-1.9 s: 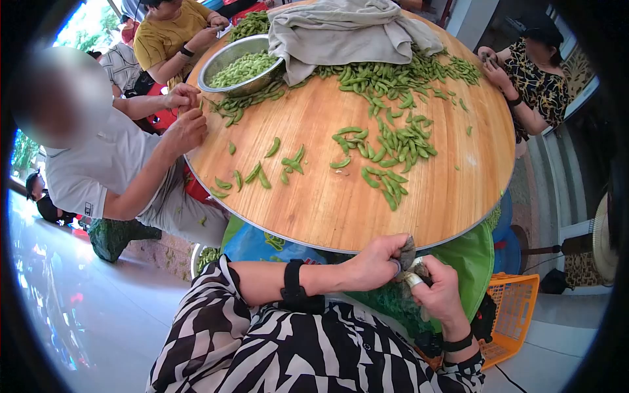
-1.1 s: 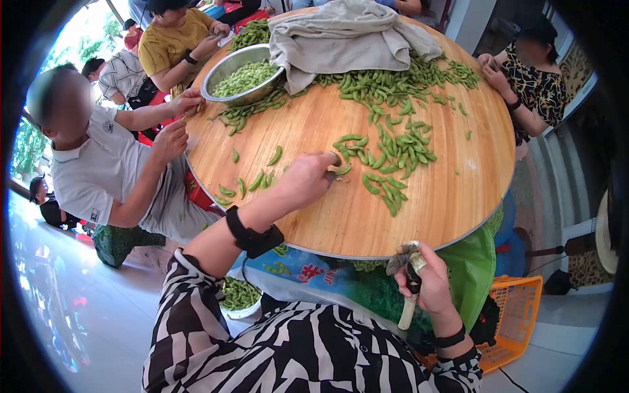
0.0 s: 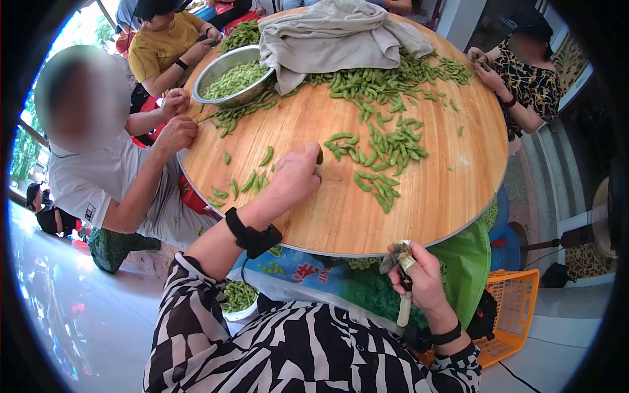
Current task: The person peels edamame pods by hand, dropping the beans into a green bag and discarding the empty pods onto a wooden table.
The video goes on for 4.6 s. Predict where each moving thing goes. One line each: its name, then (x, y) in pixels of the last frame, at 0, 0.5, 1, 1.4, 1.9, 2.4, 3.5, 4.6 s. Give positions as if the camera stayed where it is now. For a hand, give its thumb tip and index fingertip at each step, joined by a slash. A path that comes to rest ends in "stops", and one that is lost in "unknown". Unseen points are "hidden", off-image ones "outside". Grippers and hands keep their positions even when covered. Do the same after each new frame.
small knife with cream handle: (406, 297) (402, 290) (397, 291) (401, 288) (410, 292) (418, 296) (403, 288) (398, 281)
curved green edamame pod: hidden (377, 228) (390, 233) (389, 238) (341, 202) (300, 172) stops
left hand: (309, 169)/(310, 161) (376, 229)/(379, 206) (388, 235)/(384, 207) (382, 234)/(384, 207) (370, 254)/(379, 239) (373, 209)/(380, 203) (385, 230)/(393, 223) (372, 249)/(381, 232)
right hand: (405, 259)/(391, 251) (405, 249)/(388, 227) (401, 252)/(389, 225) (395, 256)/(389, 229) (393, 267)/(395, 249) (409, 265)/(399, 246) (408, 243)/(396, 221) (399, 244)/(382, 239)

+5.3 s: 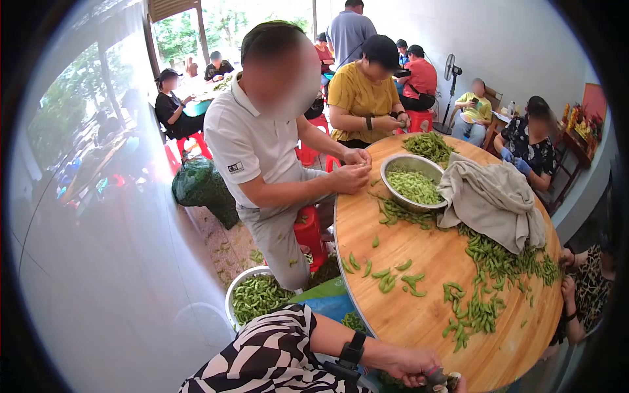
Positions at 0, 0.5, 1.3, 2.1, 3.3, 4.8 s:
green edamame pod: hidden hidden hidden hidden (461, 349) (448, 372)
left hand: (434, 381)/(430, 379) (436, 383)/(424, 382) (423, 356)/(429, 350) (323, 259)/(332, 250) (446, 354)/(455, 346) (432, 371)/(448, 364)
right hand: (441, 381)/(444, 377) (435, 385)/(438, 382) outside outside/(435, 388) (449, 381)/(450, 365) (453, 375)/(444, 371)

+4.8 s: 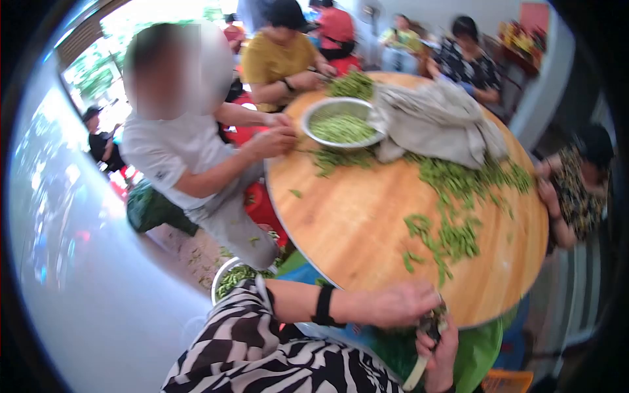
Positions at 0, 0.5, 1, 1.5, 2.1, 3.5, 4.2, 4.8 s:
green edamame pod: (438, 312) (435, 317) (431, 321) (428, 325) hidden hidden hidden hidden
green edamame pod: hidden hidden hidden hidden (423, 260) (434, 309) (437, 308) (434, 315)
left hand: (420, 316)/(434, 304) (432, 309)/(433, 304) (433, 311)/(430, 315) (413, 330)/(414, 331) (316, 277)/(322, 271) (432, 304)/(440, 294) (427, 309)/(432, 300) (425, 308)/(429, 298)
right hand: (446, 314)/(434, 312) (449, 316)/(435, 310) (436, 315)/(441, 312) (426, 337)/(432, 326) (422, 345)/(430, 335) (434, 316)/(431, 318) (442, 322)/(437, 302) (440, 325)/(435, 306)

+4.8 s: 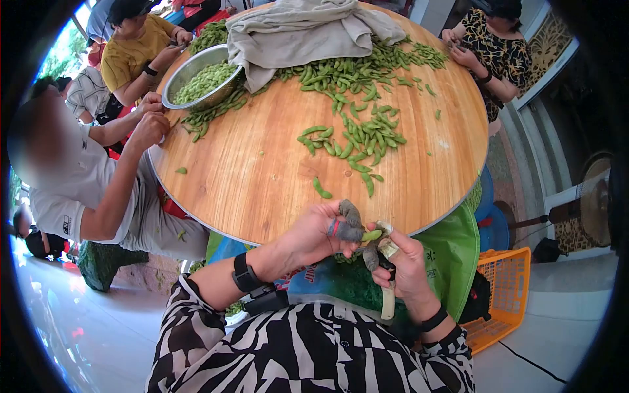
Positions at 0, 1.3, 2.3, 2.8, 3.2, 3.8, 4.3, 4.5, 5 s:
green edamame pod: (371, 235) (366, 254) (365, 244) (365, 231) (364, 234) (363, 236) (368, 245) (368, 251) (365, 257)
left hand: (355, 231)/(356, 217) (353, 252)/(358, 257) (354, 259)/(359, 257) (358, 242)/(362, 239) (356, 243)/(360, 239) (355, 238)/(360, 242) (357, 248)/(362, 245) (358, 253)/(365, 251) (345, 257)/(360, 244)
right hand: (384, 244)/(369, 224) (369, 259)/(373, 251) (385, 253)/(380, 235) (378, 255)/(366, 229) (373, 253)/(361, 230) (375, 259)/(367, 234) (374, 252)/(363, 244) (373, 252)/(368, 250) (367, 259)/(370, 249)

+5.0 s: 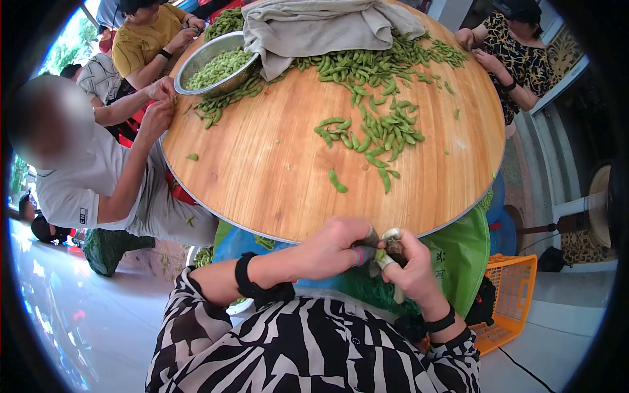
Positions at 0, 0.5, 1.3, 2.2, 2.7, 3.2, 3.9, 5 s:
small knife with cream handle: (399, 285) (399, 297) (395, 288) (405, 260) (400, 274) (396, 288) (392, 294) (396, 289)
green edamame pod: (336, 182) (340, 186) (385, 224) (388, 239) (385, 247) (386, 237) (379, 229) (331, 224)
left hand: (358, 254)/(374, 241) (328, 188)/(337, 179) (379, 226)/(384, 218) (376, 226)/(383, 228) (376, 244)/(380, 245) (379, 236)/(383, 224) (370, 234)/(373, 212) (323, 229)/(333, 216)
right hand: (380, 257)/(384, 247) (399, 248)/(391, 249) (397, 242)/(385, 215) (391, 255)/(390, 228) (390, 252)/(388, 242) (397, 245)/(388, 238) (392, 250)/(378, 227) (389, 249)/(376, 233)

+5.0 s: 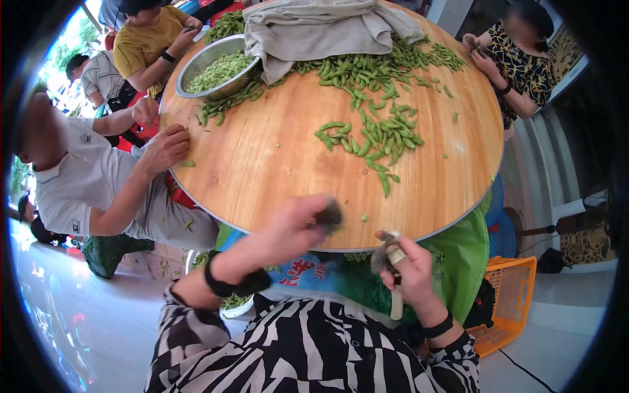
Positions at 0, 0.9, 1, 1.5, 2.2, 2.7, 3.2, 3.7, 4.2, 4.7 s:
small knife with cream handle: (397, 292) (406, 301) (404, 301) (397, 303) (401, 307) (395, 298) (393, 297) (397, 300) (393, 298) (400, 292)
green edamame pod: (332, 228) (284, 203) (280, 200) (257, 189) stops
bunch of full edamame pods: (391, 134) (399, 141) (392, 156) (357, 164) stops
plump green edamame pod: hidden hidden hidden (382, 206) (380, 200) (384, 231) (384, 233) (385, 239) (380, 230) (380, 227)
left hand: (324, 232)/(334, 219) (413, 144)/(412, 126) (404, 161)/(406, 147) (357, 233)/(363, 225) (372, 224)/(378, 212) (373, 235)/(377, 225) (368, 236)/(371, 226) (368, 236)/(369, 227) (363, 239)/(368, 225) (366, 228)/(365, 230)
right hand: (390, 252)/(377, 236) (410, 259)/(396, 258) (406, 258)/(392, 257) (397, 261)/(381, 258) (410, 263)/(389, 256) (400, 249)/(383, 225) (395, 253)/(382, 227) (398, 253)/(380, 235) (392, 249)/(374, 226) (386, 253)/(381, 229)

